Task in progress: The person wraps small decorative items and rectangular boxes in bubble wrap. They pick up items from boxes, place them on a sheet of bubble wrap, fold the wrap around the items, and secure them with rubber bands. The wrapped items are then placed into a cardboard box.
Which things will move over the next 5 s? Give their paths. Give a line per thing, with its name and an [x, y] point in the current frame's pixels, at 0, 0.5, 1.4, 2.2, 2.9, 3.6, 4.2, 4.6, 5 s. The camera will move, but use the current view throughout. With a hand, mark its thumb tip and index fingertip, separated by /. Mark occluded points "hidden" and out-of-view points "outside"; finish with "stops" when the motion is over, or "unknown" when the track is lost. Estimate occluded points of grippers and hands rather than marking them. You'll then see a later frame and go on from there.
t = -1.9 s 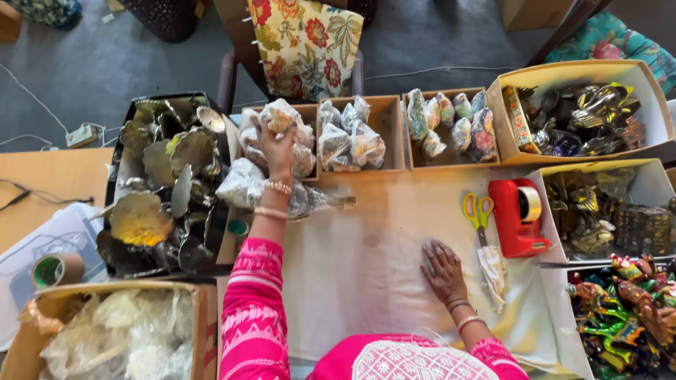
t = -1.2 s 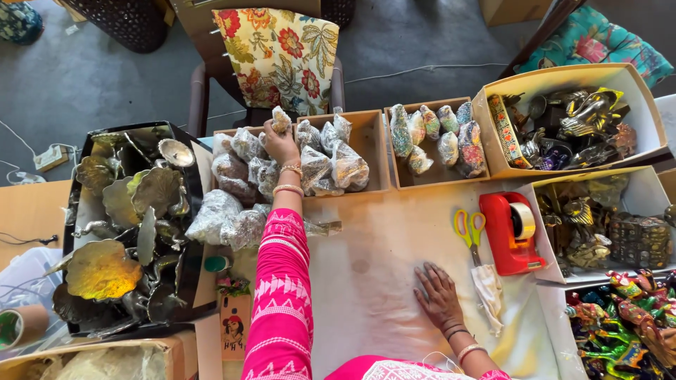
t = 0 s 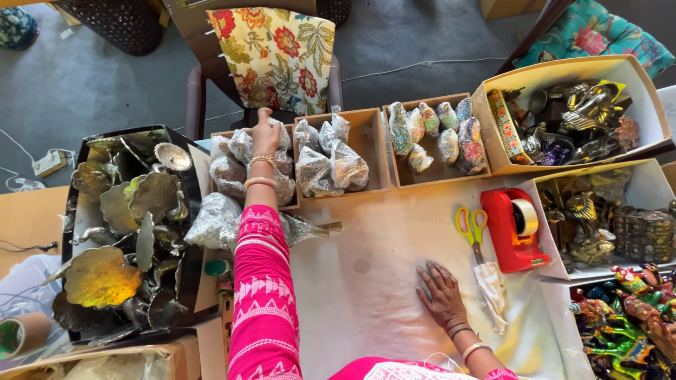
white striped wiping cloth: [491, 291] [491, 291] [491, 291] [491, 291] [491, 291] [512, 299] [487, 335] [465, 326] [480, 369]
left hand: [277, 122]/[268, 110] [283, 128]/[273, 117] [275, 124]/[267, 116] [258, 116]/[256, 111] [401, 338]/[402, 310] outside/[379, 363] outside/[305, 375] outside outside
right hand: [419, 288]/[420, 266] [420, 290]/[421, 267] [422, 290]/[423, 267] [422, 289]/[424, 267] [424, 285]/[427, 263] [468, 302]/[475, 285] [477, 312]/[477, 303] [462, 303]/[461, 295] [457, 297]/[457, 291]

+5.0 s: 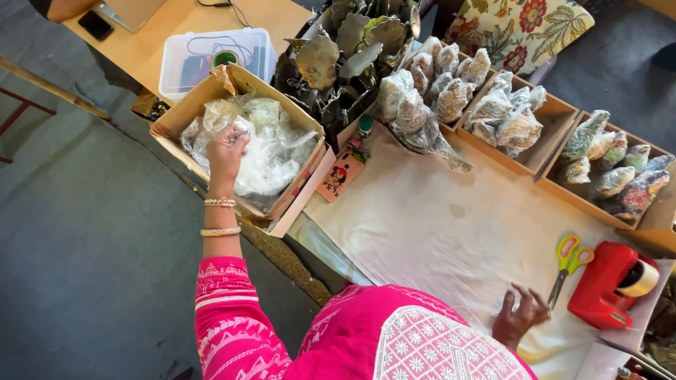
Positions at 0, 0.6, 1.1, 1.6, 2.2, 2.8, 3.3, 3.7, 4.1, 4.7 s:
clear bubble wrap sheet: hidden hidden [269, 135] [270, 144] [255, 138] [306, 174] [394, 199] [430, 239] [480, 263] [520, 293]
left hand: [250, 136]/[250, 134] [328, 198]/[333, 192] [251, 145]/[250, 143] [240, 152]/[236, 151] [222, 146]/[233, 156] [305, 179]/[305, 168] [266, 199]/[269, 173] [364, 196]/[365, 178] [475, 236]/[480, 220] [513, 259]/[521, 250]
right hand: [507, 291]/[511, 287] [329, 199]/[323, 175] [289, 199]/[279, 182] [301, 165]/[299, 131] [328, 120]/[339, 113] [312, 144]/[296, 126] [424, 187]/[428, 181] [474, 223]/[476, 221] [529, 259]/[536, 253] [570, 305]/[573, 299]

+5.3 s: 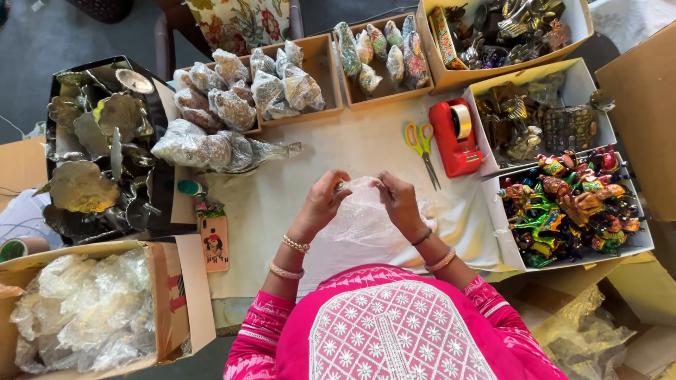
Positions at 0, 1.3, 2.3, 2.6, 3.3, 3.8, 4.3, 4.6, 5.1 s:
white striped wiping cloth: hidden hidden hidden hidden [426, 219] [450, 213] stops
clear bubble wrap sheet: [362, 211] [356, 177] [357, 186] [362, 188] stops
left hand: [351, 192]/[346, 179] [332, 188]/[333, 180] [333, 222]/[323, 176] [355, 206]/[345, 181] [364, 223]/[360, 187] [366, 226]/[362, 193] [354, 232]/[351, 214] [363, 208]/[359, 189] [365, 209]/[362, 187]
right hand: [374, 184]/[371, 188] [382, 162]/[386, 151] [387, 199]/[390, 157] [387, 212]/[389, 181] [419, 233]/[427, 207] [460, 194]/[473, 178] [538, 120]/[551, 108] [514, 103]/[522, 92] [457, 55]/[473, 43]

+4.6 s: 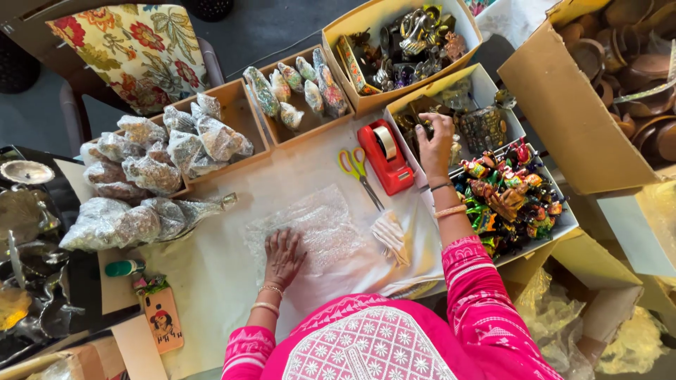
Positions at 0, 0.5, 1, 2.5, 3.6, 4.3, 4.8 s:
white striped wiping cloth: [392, 235] [392, 235] [392, 235] [392, 235] [392, 235] [371, 228] [293, 283]
small dark metal swan figurine: hidden hidden hidden [432, 56] [313, 256] [310, 268] [304, 259]
left hand: [305, 252]/[297, 233] [307, 253]/[299, 230] [306, 252]/[299, 230] [305, 252]/[299, 229] [322, 268]/[318, 250] [299, 263]/[313, 263] [281, 264]/[306, 261]
right hand: [419, 127]/[423, 117] [360, 85]/[372, 71] [353, 86]/[365, 68] [443, 45]/[442, 44] [336, 246]/[332, 247] [379, 233]/[375, 227] [305, 298]/[292, 289]

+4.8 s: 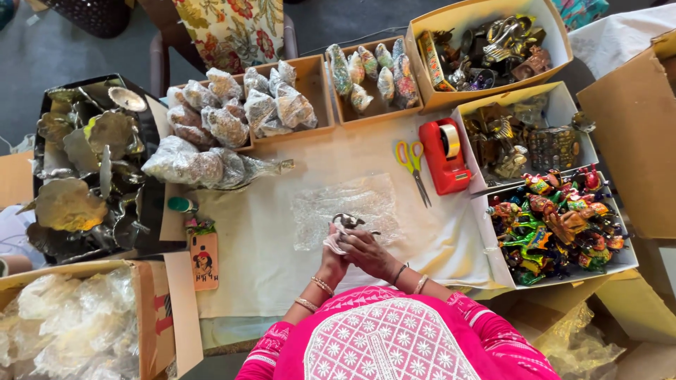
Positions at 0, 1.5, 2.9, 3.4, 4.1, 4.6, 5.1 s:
white striped wiping cloth: [337, 242] [424, 198] [435, 205] stops
clear bubble wrap sheet: [344, 212] [344, 212] [343, 200] [351, 196] [352, 195] [354, 188] [353, 186]
small dark metal swan figurine: [349, 225] [350, 213] [339, 203] [341, 199] [341, 201] [346, 195] [346, 194]
left hand: [327, 225]/[350, 228] [337, 198]/[345, 203] [313, 197]/[310, 194] [354, 220]/[359, 208] [324, 241]/[341, 225] [349, 219]/[354, 215] [344, 208]/[345, 203]
right hand: [346, 257]/[337, 245] [417, 199]/[423, 187] [350, 197]/[348, 187] [356, 188]/[350, 190] [358, 201]/[351, 201] [361, 226]/[355, 210] [362, 225]/[352, 215]

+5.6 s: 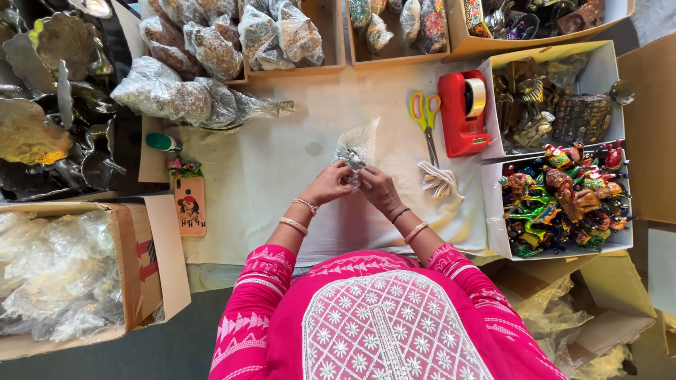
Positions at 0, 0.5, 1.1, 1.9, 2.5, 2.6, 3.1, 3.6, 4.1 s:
left hand: [352, 185]/[349, 178] [358, 193]/[359, 171] [361, 186]/[357, 170] [359, 168]/[357, 165] [341, 154]/[332, 142] [345, 151]/[338, 140] [358, 170]/[352, 158] [360, 178]/[354, 156] [357, 177]/[353, 156]
right hand: [358, 181]/[358, 177] [358, 170]/[365, 164] [357, 168]/[363, 161] [361, 184]/[358, 171] [358, 182]/[359, 173] [358, 182]/[358, 173] [358, 181]/[359, 173] [374, 180]/[371, 165] [368, 170]/[384, 152]

